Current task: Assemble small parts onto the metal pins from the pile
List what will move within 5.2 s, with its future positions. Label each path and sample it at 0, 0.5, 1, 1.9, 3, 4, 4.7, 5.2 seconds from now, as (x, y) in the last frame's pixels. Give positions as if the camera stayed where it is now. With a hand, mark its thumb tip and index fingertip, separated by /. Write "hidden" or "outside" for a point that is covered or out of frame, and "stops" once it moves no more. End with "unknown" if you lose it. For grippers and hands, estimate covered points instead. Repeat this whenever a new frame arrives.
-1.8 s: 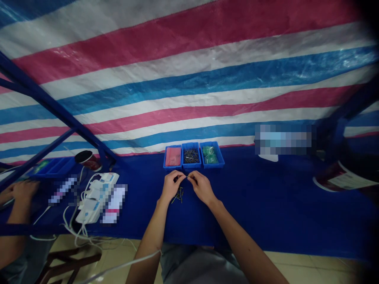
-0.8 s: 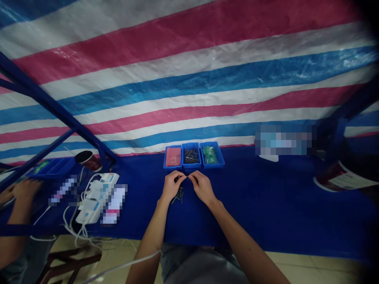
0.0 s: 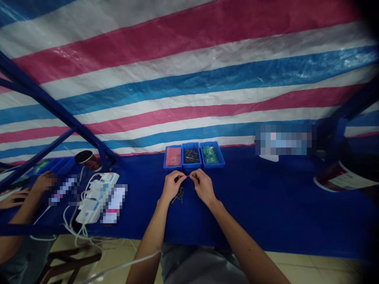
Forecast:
thin metal pin: hidden hidden hidden hidden hidden (181, 192) (188, 181) (188, 181)
left hand: (186, 176)/(186, 178) (185, 176)/(186, 178) (186, 177)/(186, 179) (184, 175)/(185, 177) (175, 170)/(177, 169) (178, 171)/(179, 170) (188, 179)/(187, 180) (187, 179)/(186, 180)
right hand: (193, 176)/(190, 178) (192, 176)/(192, 180) (191, 177)/(190, 179) (191, 175)/(191, 180) (181, 205)/(186, 198) (185, 191)/(185, 194) (191, 180)/(190, 183) (190, 181)/(189, 183)

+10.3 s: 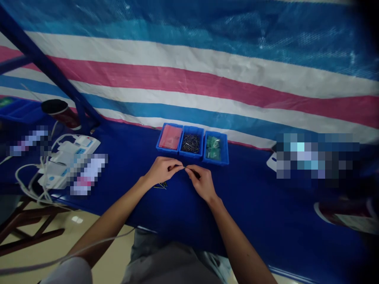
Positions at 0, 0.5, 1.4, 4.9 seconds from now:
left hand: (182, 169)/(182, 168) (181, 169)/(181, 169) (182, 170)/(181, 170) (172, 160)/(171, 162)

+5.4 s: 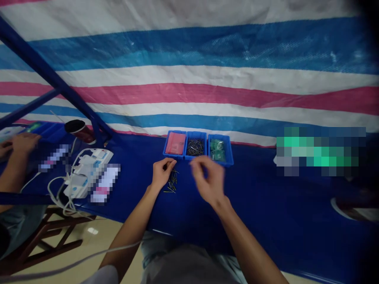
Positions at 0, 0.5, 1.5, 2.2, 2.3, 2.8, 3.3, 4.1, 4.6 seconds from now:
thin metal pin: hidden (174, 171) (186, 167) (185, 171) stops
left hand: (175, 162)/(175, 164) (169, 158)/(172, 161) (183, 169)/(183, 169) (185, 172)/(186, 172) stops
right hand: (184, 168)/(182, 164) (176, 173)/(175, 170) (192, 168)/(190, 169) (189, 172)/(186, 173) (188, 172)/(185, 173) (190, 172)/(186, 172) (189, 172)/(186, 174) stops

